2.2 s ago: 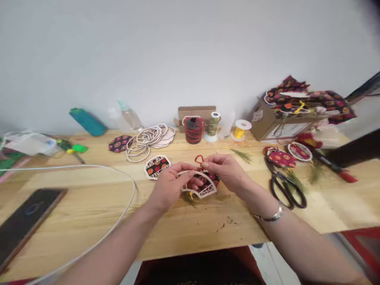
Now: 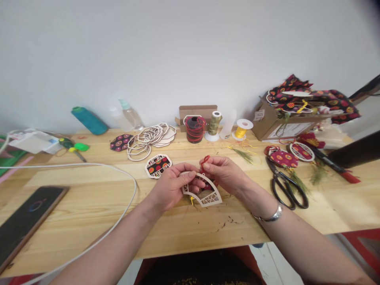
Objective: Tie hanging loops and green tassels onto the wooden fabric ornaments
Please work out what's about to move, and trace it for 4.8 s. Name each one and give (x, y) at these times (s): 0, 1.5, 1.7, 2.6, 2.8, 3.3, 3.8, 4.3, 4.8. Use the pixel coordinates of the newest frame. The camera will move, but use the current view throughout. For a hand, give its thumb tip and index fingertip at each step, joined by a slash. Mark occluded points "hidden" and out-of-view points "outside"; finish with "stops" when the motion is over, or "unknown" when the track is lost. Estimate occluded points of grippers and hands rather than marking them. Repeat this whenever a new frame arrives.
fan-shaped wooden lattice frame with red loop and green tassel: (203, 188) (201, 186) (199, 181) (198, 180) (197, 180) (198, 180) (199, 180) (200, 182) (202, 185)
left hand: (198, 173)/(197, 172) (197, 172)/(196, 170) (195, 168)/(193, 167) (194, 168)/(192, 167) (193, 167)/(192, 166) (194, 169)/(194, 167) (195, 170)/(195, 168) (197, 173)/(196, 171) (197, 173)/(197, 171)
right hand: (203, 165)/(203, 170) (204, 164)/(202, 167) (206, 157)/(200, 165) (198, 169)/(198, 167) (198, 169)/(199, 167) (198, 167)/(201, 172) (198, 169)/(201, 174) (198, 172)/(201, 172) (214, 150)/(205, 148)

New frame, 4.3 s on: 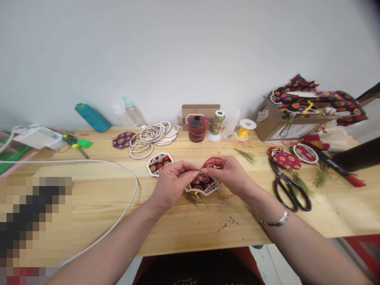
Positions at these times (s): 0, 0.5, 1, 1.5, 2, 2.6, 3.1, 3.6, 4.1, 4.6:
right hand: (200, 171)/(203, 171) (217, 149)/(207, 147) (211, 166)/(213, 175) (201, 169)/(197, 169) (202, 169)/(200, 167) (201, 169)/(201, 168) (202, 168)/(200, 167) (201, 169)/(200, 169) (201, 169)/(202, 171) (202, 169)/(203, 172)

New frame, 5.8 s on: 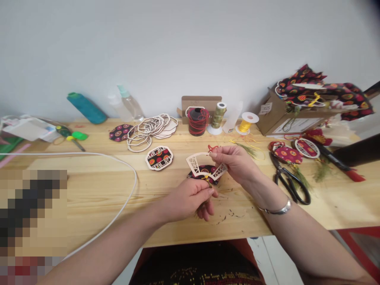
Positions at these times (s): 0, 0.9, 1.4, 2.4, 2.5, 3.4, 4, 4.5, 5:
fan-shaped wooden lattice frame with red loop and green tassel: (206, 165) (204, 175) stops
left hand: (215, 190)/(216, 200) (216, 217)/(203, 223) (198, 168)/(202, 165) (198, 165)/(204, 165) (198, 165)/(204, 166) (198, 167)/(205, 168) (199, 168)/(204, 166) stops
right hand: (210, 155)/(214, 159) (205, 166)/(205, 168) (204, 165)/(204, 168) (205, 165)/(203, 168) (206, 165)/(203, 168) (206, 164)/(202, 167) (220, 164)/(218, 166) (214, 185)/(215, 170) (214, 182)/(215, 171)

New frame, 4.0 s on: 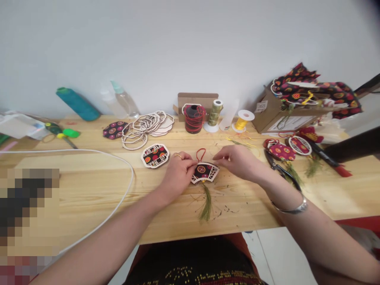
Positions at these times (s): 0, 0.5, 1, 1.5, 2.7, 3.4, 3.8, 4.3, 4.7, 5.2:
left hand: (195, 165)/(201, 164) (195, 164)/(201, 164) (198, 165)/(201, 161) (201, 183)/(201, 165) (198, 180)/(200, 165) (200, 181)/(199, 166) (200, 182)/(198, 165) (199, 181)/(198, 165) (200, 182)/(197, 165) (189, 163)/(192, 159)
right hand: (216, 161)/(214, 163) (210, 182)/(211, 167) (210, 179)/(211, 168) (211, 179)/(211, 169) (211, 178)/(214, 171) (210, 180)/(213, 171) (211, 176)/(211, 161) (210, 177)/(209, 163) (209, 178)/(205, 163) (208, 178)/(205, 166)

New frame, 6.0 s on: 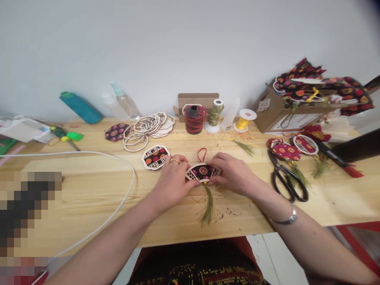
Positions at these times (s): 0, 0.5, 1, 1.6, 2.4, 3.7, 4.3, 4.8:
left hand: (200, 180)/(192, 173) (198, 176)/(193, 175) (193, 170)/(193, 176) (194, 172)/(192, 175) (195, 172)/(192, 172) (196, 175)/(196, 175) (198, 167)/(198, 167) (203, 175)/(205, 165)
right hand: (210, 179)/(206, 167) (209, 180)/(207, 168) (209, 180)/(208, 168) (208, 182)/(211, 166) (208, 182)/(211, 166) (208, 173)/(208, 173) (212, 161)/(212, 167) (210, 161)/(209, 165)

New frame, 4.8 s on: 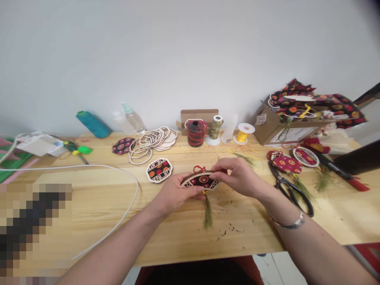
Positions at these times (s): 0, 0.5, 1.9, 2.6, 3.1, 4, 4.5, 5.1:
fan-shaped wooden lattice frame with red loop and green tassel: (201, 181) (199, 179) (197, 176) (205, 186) (208, 216) (210, 210) (208, 194) (208, 194)
fan-shaped patterned fabric panel: (201, 181) (200, 179) (198, 175) (206, 185) (209, 213) (211, 208) (208, 193) (208, 192)
left hand: (205, 188)/(207, 178) (204, 186)/(206, 178) (203, 183)/(204, 174) (206, 196)/(208, 183) (204, 224)/(214, 213) (205, 220)/(211, 209) (208, 206)/(214, 184) (208, 205)/(213, 186)
right hand: (212, 174)/(211, 178) (212, 172)/(209, 175) (211, 173)/(211, 172) (218, 163)/(210, 160) (221, 193)/(210, 186) (211, 195)/(210, 193) (219, 168)/(218, 169) (223, 166)/(221, 168)

